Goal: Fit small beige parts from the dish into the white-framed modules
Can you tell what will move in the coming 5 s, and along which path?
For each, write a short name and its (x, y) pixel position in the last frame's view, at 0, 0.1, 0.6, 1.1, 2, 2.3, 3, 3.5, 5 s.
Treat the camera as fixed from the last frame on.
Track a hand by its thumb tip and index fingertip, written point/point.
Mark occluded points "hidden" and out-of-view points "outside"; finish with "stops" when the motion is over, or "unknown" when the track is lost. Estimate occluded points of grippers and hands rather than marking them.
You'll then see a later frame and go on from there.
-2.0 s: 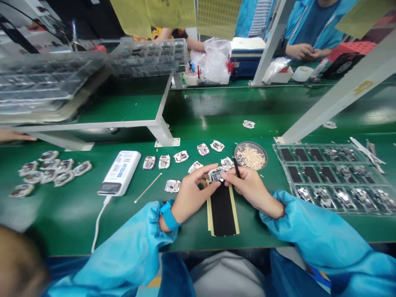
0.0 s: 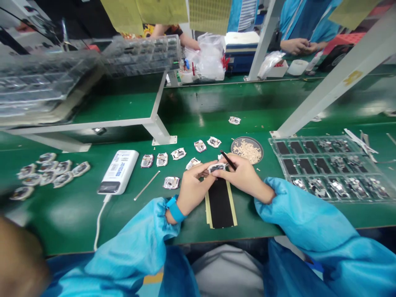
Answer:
black tweezers: (228, 161) (234, 159) (228, 171) (252, 147) (255, 147) (239, 162) (231, 159) (239, 166) (237, 171)
white-framed module: (217, 168) (216, 170) (212, 172) (213, 171) (191, 124) stops
white-framed module: (235, 120) (235, 120) (235, 120) (235, 120) (235, 120) (229, 128) (192, 180) (194, 179) (191, 173)
left hand: (217, 172)/(219, 163) (216, 173)/(219, 165) (213, 174)/(220, 166) (214, 173)/(216, 166) (229, 123)/(219, 116) (223, 136)/(216, 128) (206, 177)/(206, 173) (210, 176)/(208, 173) (207, 170)/(209, 164)
right hand: (214, 169)/(217, 165) (220, 165)/(220, 161) (221, 174)/(217, 171) (243, 149)/(242, 151) (246, 148)/(244, 154) (225, 172)/(228, 169) (218, 164)/(223, 163) (223, 172)/(225, 170) (222, 178)/(223, 173)

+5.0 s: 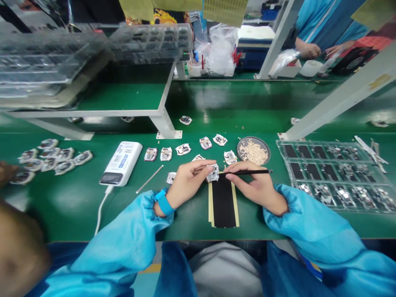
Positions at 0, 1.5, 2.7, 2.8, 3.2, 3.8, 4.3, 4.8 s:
black tweezers: (246, 172) (321, 156) (240, 162) (240, 162) (241, 164) (240, 165) (239, 167) (236, 164)
white-framed module: (212, 172) (215, 179) (218, 169) (218, 169) (219, 169) (221, 171) stops
left hand: (214, 168)/(216, 162) (219, 170)/(213, 172) (219, 175)/(218, 156) (219, 174)/(219, 157) (220, 176)/(219, 159) (223, 179)/(221, 161) (223, 179)/(223, 164) (222, 176)/(226, 170)
right hand: (229, 177)/(231, 173) (297, 164)/(296, 159) (224, 166)/(226, 175) (224, 166)/(226, 175) (223, 170)/(226, 164) (223, 174)/(225, 163) (221, 177)/(224, 165) (219, 171)/(225, 173)

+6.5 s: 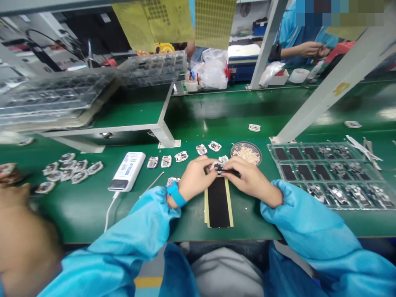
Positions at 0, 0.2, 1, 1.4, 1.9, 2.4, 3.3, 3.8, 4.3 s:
black tweezers: (230, 172) (245, 151) (234, 163) (245, 150) (241, 158) (227, 160) (228, 165) (228, 169) (230, 171)
white-framed module: (217, 167) (204, 141) (224, 163) (193, 132) (183, 133) stops
white-framed module with purple edge: (202, 149) (202, 149) (202, 149) (202, 149) (203, 150) (202, 179) (203, 179) stops
left hand: (213, 167)/(220, 162) (204, 146)/(208, 140) (225, 165)/(229, 160) (193, 133)/(193, 127) (209, 156)/(203, 148) (207, 175)/(206, 173) (206, 176)/(207, 174) (206, 176)/(207, 174) (205, 173)/(208, 170)
right hand: (226, 173)/(224, 170) (239, 155)/(236, 153) (232, 165)/(229, 163) (243, 152)/(239, 149) (230, 165)/(231, 167) (212, 168)/(219, 165) (212, 172)/(215, 170) (211, 174)/(213, 173) (216, 177)/(218, 174)

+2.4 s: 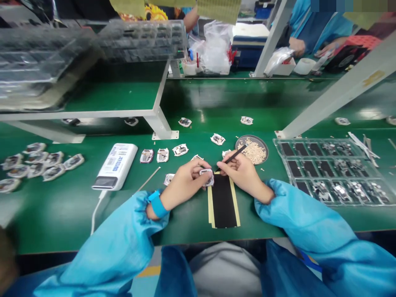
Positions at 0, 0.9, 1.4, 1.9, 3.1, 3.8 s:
black tweezers: (233, 156) (236, 162) (236, 165) (239, 168) (244, 167) (345, 180)
white-framed module with purple edge: (207, 177) (206, 176) (207, 176) (207, 173) (212, 180) (214, 182)
left hand: (213, 172)/(210, 169) (209, 173)/(210, 171) (209, 173)/(210, 170) (210, 170)/(211, 166) (218, 182)/(219, 171) (222, 180)/(215, 176)
right hand: (217, 164)/(224, 161) (218, 169)/(221, 167) (216, 171)/(218, 170) (222, 175)/(225, 172) (226, 176)/(230, 172) (323, 175)/(329, 184)

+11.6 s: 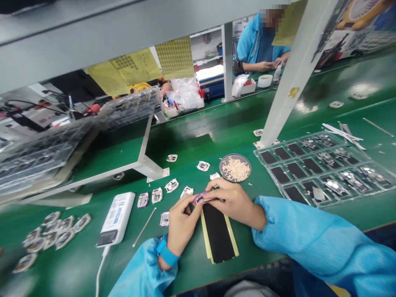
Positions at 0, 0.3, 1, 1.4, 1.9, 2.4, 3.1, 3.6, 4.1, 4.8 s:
black tweezers: hidden hidden (217, 183) (235, 164) (236, 169) (216, 186) (217, 184) (218, 184) (223, 189) (219, 193)
white-framed module with purple edge: (199, 199) (200, 200) (201, 197) (189, 157) (177, 156) stops
white-framed module: (172, 158) (172, 158) (172, 158) (172, 158) (175, 187) (178, 223) (178, 214) (179, 214) (175, 215) (181, 213)
left hand: (202, 201)/(202, 198) (202, 202)/(203, 199) (201, 198)/(201, 194) (189, 157)/(187, 155) (176, 156)/(171, 157) (200, 221)/(200, 200) (202, 219)/(202, 201) (202, 219)/(202, 200) (202, 207)/(202, 201) (199, 206)/(202, 198)
right hand: (208, 199)/(202, 200) (207, 201)/(203, 200) (217, 186)/(215, 184) (231, 166)/(230, 167) (228, 166)/(230, 174) (206, 192)/(213, 189) (208, 189)/(214, 187) (208, 190)/(214, 188) (210, 196)/(213, 195) (208, 199)/(206, 199)

